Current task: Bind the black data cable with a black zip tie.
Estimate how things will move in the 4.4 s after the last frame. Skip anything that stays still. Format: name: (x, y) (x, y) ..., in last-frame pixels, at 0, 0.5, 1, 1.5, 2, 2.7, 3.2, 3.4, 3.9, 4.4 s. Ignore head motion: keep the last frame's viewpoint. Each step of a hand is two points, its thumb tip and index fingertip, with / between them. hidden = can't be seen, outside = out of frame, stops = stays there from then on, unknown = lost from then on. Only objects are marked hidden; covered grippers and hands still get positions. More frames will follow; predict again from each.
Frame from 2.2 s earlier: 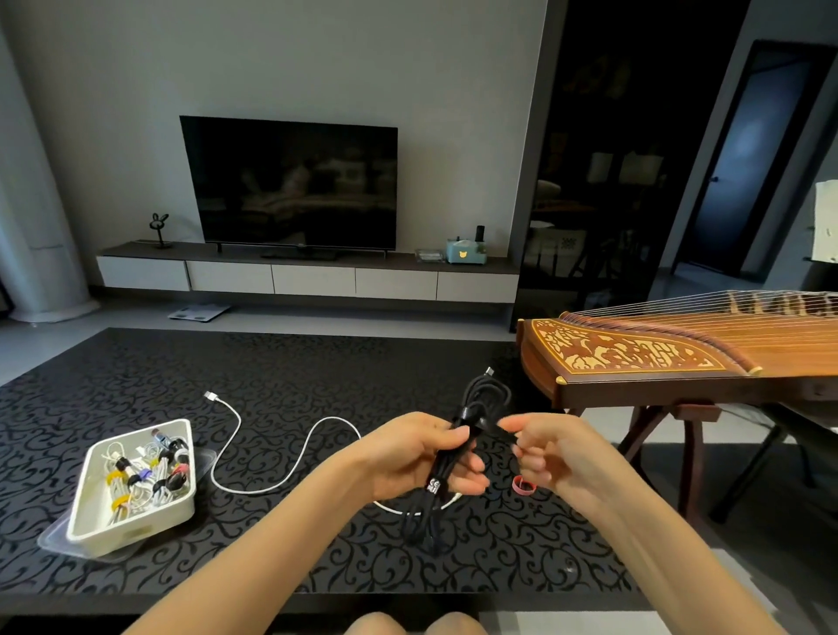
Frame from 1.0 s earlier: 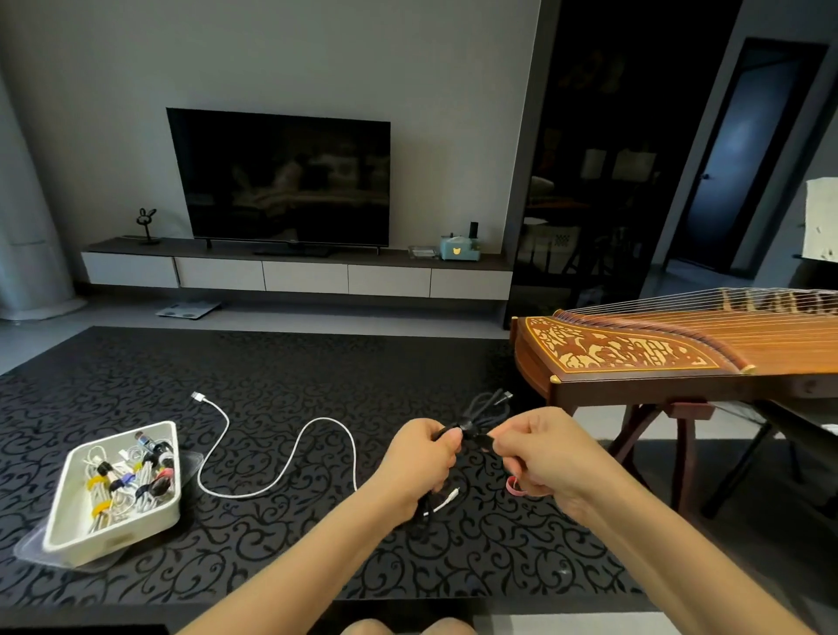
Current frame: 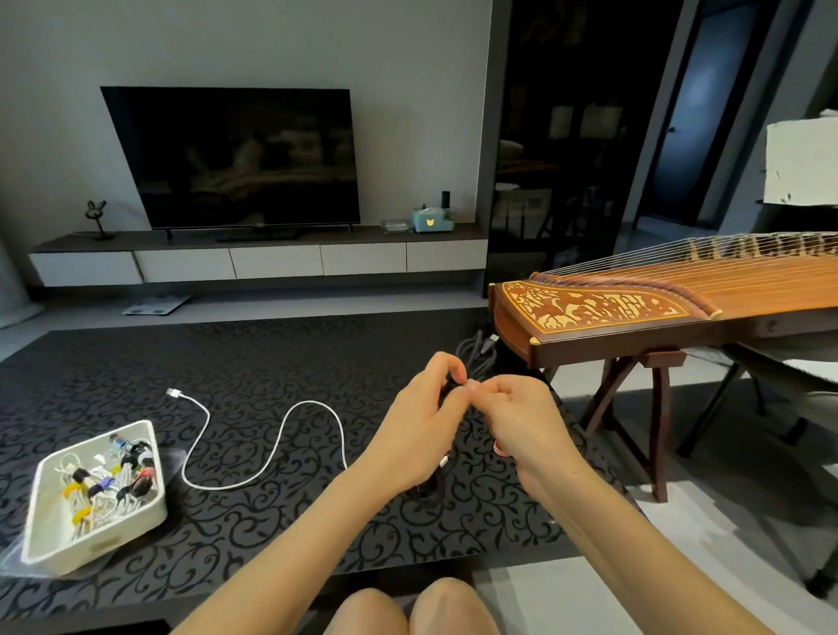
black data cable: (469, 367) (484, 348) (487, 339) (492, 327) (493, 310) (485, 320) (478, 381) (491, 423) (438, 466) (344, 420)
black cable tie: hidden hidden hidden hidden hidden hidden (505, 352) (504, 418) (478, 441) (341, 381)
left hand: (463, 383)/(467, 387) (472, 370)/(472, 380) (477, 362)/(472, 380) (477, 362)/(492, 360) (471, 331)/(480, 322) (457, 322)/(465, 365) (486, 349)/(493, 390) (507, 395)/(499, 447) (465, 434)/(479, 459) (290, 408)/(317, 427)
right hand: (469, 384)/(476, 412) (480, 378)/(464, 393) (480, 375)/(462, 382) (484, 371)/(466, 374) (489, 344)/(469, 343) (476, 342)/(467, 360) (498, 380)/(507, 383) (487, 366)/(464, 349) (483, 445)/(452, 419) (351, 425)/(352, 423)

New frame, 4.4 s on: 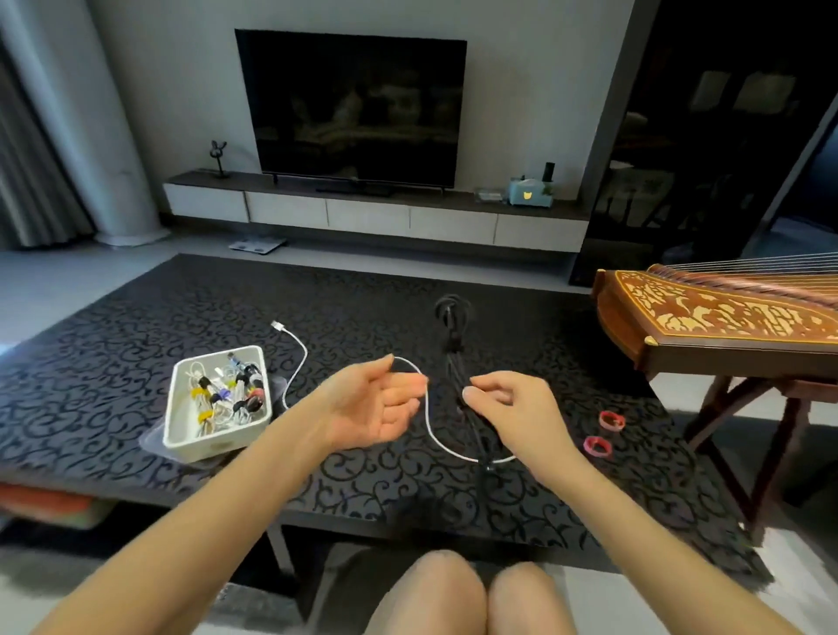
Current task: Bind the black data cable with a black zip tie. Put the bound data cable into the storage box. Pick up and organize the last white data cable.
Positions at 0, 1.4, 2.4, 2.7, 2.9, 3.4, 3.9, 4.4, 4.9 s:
black data cable: (462, 386) (197, 394) stops
black cable tie: (453, 346) (197, 382) stops
white data cable: (409, 363) (351, 311) (542, 367) (503, 377) (481, 375) (479, 400) (357, 423) (460, 355) (492, 358)
left hand: (400, 363)/(427, 387) (344, 357)/(334, 301) (436, 270)/(466, 282) (406, 247)/(444, 261) (408, 269)/(454, 296) (400, 261)/(421, 299) (441, 256)/(405, 286) (475, 358)/(475, 335) (513, 321)/(506, 339)
right hand: (461, 391)/(460, 390) (381, 323)/(374, 336) (523, 380)/(505, 396) (487, 382)/(470, 402) (471, 389)/(461, 417) (467, 402)/(462, 432) (480, 408)/(484, 431) (480, 241)/(473, 263) (503, 237)/(493, 271)

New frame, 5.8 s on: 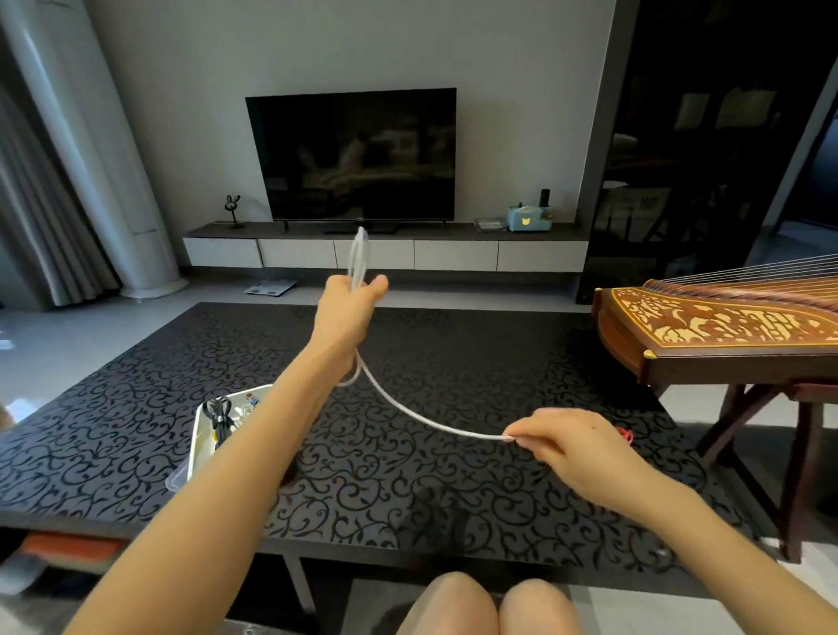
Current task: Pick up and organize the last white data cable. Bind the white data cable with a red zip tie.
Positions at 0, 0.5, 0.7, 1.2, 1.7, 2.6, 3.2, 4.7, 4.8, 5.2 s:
white data cable: (357, 340) (461, 410) (468, 416) (479, 409) (514, 430) (507, 446) (486, 459) (539, 472) (546, 477) (542, 470)
red cable tie: (613, 461) (613, 461) (613, 461) (613, 461) (604, 461) (596, 462) (534, 457) (559, 444) stops
left hand: (380, 277)/(372, 290) (496, 420)/(499, 398) (488, 420)/(503, 415) (491, 401)/(503, 397) (529, 408)/(535, 443) (512, 428)/(524, 433) (522, 444)/(509, 447) (552, 449)/(546, 456) (555, 456)/(562, 457) (550, 455)/(556, 453)
right hand: (517, 427)/(497, 436) (487, 363)/(497, 338) (491, 365)/(518, 335) (497, 369)/(502, 359) (532, 395)/(539, 414) (594, 462)/(604, 469) (540, 468)/(530, 469) (574, 431)/(558, 434) (568, 427)/(561, 422) (568, 420)/(562, 436)

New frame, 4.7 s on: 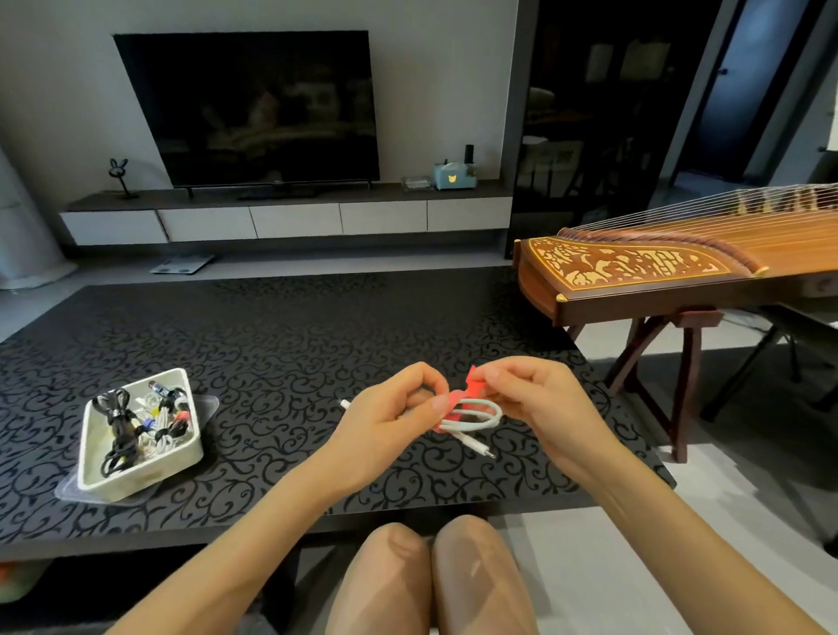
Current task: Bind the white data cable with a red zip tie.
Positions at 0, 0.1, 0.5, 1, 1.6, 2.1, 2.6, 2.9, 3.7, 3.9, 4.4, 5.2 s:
white data cable: (445, 419) (451, 423) (448, 416) (448, 416) (461, 395) (460, 369) (429, 413) (431, 422) (419, 381) (425, 411) (432, 410) (436, 361)
red cable tie: (466, 389) (466, 390) (463, 390) (458, 394) (465, 367) (478, 348) (454, 391) (456, 390) (455, 348) (454, 353) (466, 348) (469, 359)
left hand: (455, 395)/(452, 402) (457, 401)/(466, 401) (454, 401)/(463, 398) (458, 397)/(459, 404) (455, 377)/(452, 389) (471, 360)/(461, 376) (442, 363)/(453, 380) (442, 371)/(447, 378) (453, 366)/(440, 381) (437, 345)/(435, 366) (453, 341)/(448, 355) (475, 362)/(455, 369)
right hand: (481, 375)/(466, 380) (475, 372)/(470, 368) (475, 365)/(470, 381) (472, 359)/(459, 376) (490, 324)/(477, 318) (485, 320)/(472, 318) (446, 396)/(450, 398) (459, 421)/(454, 413) (475, 394)/(450, 382) (520, 365)/(503, 338) (482, 355)/(458, 382) (477, 325)/(460, 364)

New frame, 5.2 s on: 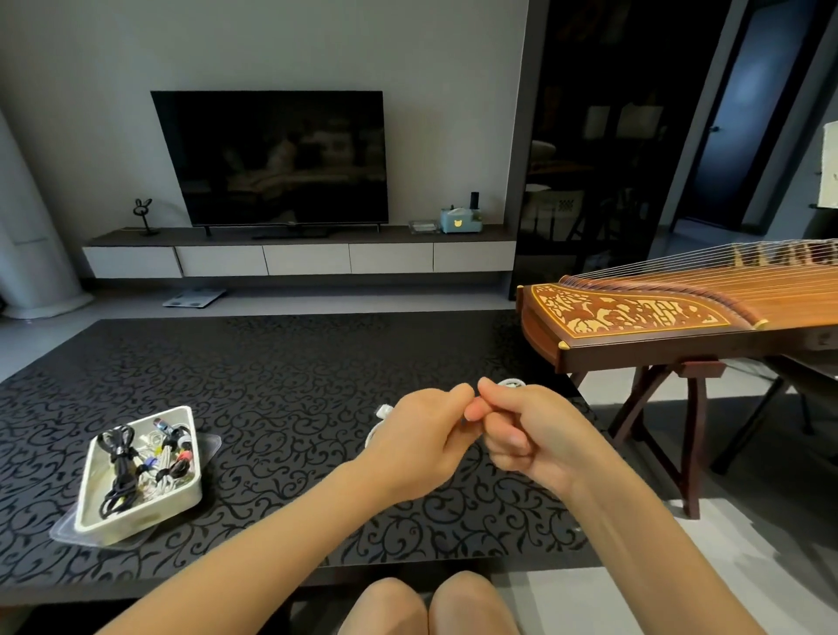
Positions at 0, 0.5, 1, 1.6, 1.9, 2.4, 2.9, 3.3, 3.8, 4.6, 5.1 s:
white data cable: (439, 412) (455, 451) (450, 449) (422, 427) (411, 414) (418, 417) (347, 408) (398, 424) (410, 410) (382, 394) (409, 437)
red cable tie: (470, 412) (482, 387) (467, 401) (427, 391) (394, 384) (395, 390) (362, 409) (401, 465) (413, 457) (360, 451) (394, 486)
red cable tie: (542, 424) (542, 424) (542, 424) (535, 419) (494, 398) (444, 404) (447, 384) (451, 363) (459, 400) (422, 443) (437, 381)
left hand: (476, 415)/(457, 421) (477, 380)/(485, 398) (459, 396)/(454, 418) (432, 400)/(436, 412) (410, 389)/(417, 391) (419, 394)/(407, 388) (436, 414)/(438, 337) (434, 383)/(434, 394) (439, 377)/(456, 394) (422, 397)/(416, 389) (410, 355)/(451, 421)
right hand: (479, 378)/(462, 417) (466, 407)/(457, 373) (462, 409)/(458, 413) (534, 422)/(538, 420) (486, 400)/(481, 405) (444, 404)/(432, 413) (424, 389)/(422, 396) (463, 364)/(448, 369) (459, 357)/(472, 412) (435, 441)/(438, 460) (446, 379)/(446, 394)

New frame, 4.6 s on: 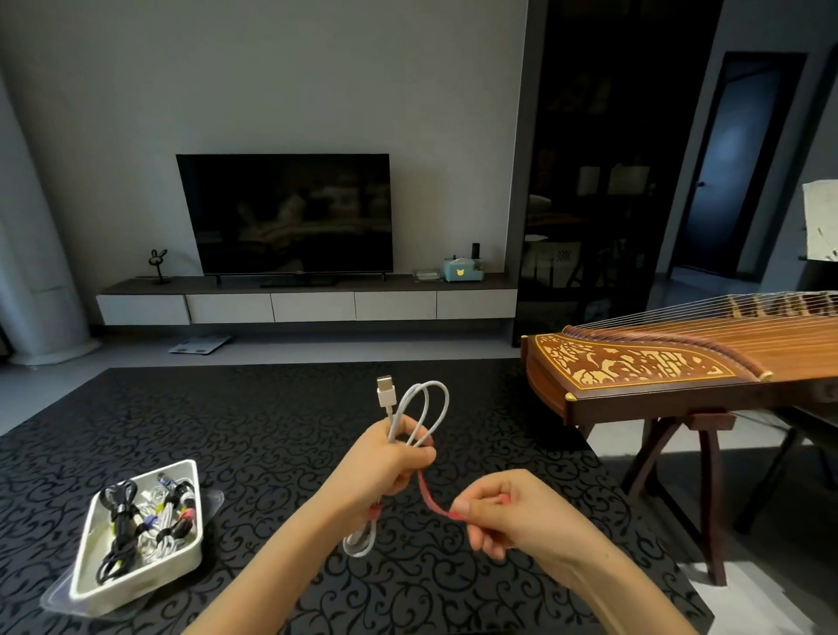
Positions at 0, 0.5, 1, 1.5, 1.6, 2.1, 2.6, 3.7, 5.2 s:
white data cable: (395, 452) (422, 497) (430, 490) (431, 466) (437, 465) (441, 460) (446, 456) (456, 480) (455, 468)
red cable tie: (373, 512) (408, 550) (407, 542) hidden hidden hidden hidden hidden hidden
red cable tie: (436, 504) (450, 438) (441, 426) (452, 451) (454, 451) (479, 447) (484, 444) (483, 470) (472, 467)
left hand: (435, 455)/(429, 446) (422, 411)/(465, 480) (449, 444)/(462, 466) (428, 405)/(434, 422) (435, 405)/(441, 420) (473, 432)/(481, 420) (474, 426)/(485, 416) (476, 484)/(489, 453) (450, 457)/(453, 472)
right hand: (449, 501)/(453, 522) (457, 434)/(458, 451) (446, 445)/(444, 458) (480, 468)/(478, 465) (468, 481)/(467, 481) (489, 436)/(466, 437) (496, 435)/(480, 422) (486, 434)/(490, 448) (487, 447)/(473, 466)

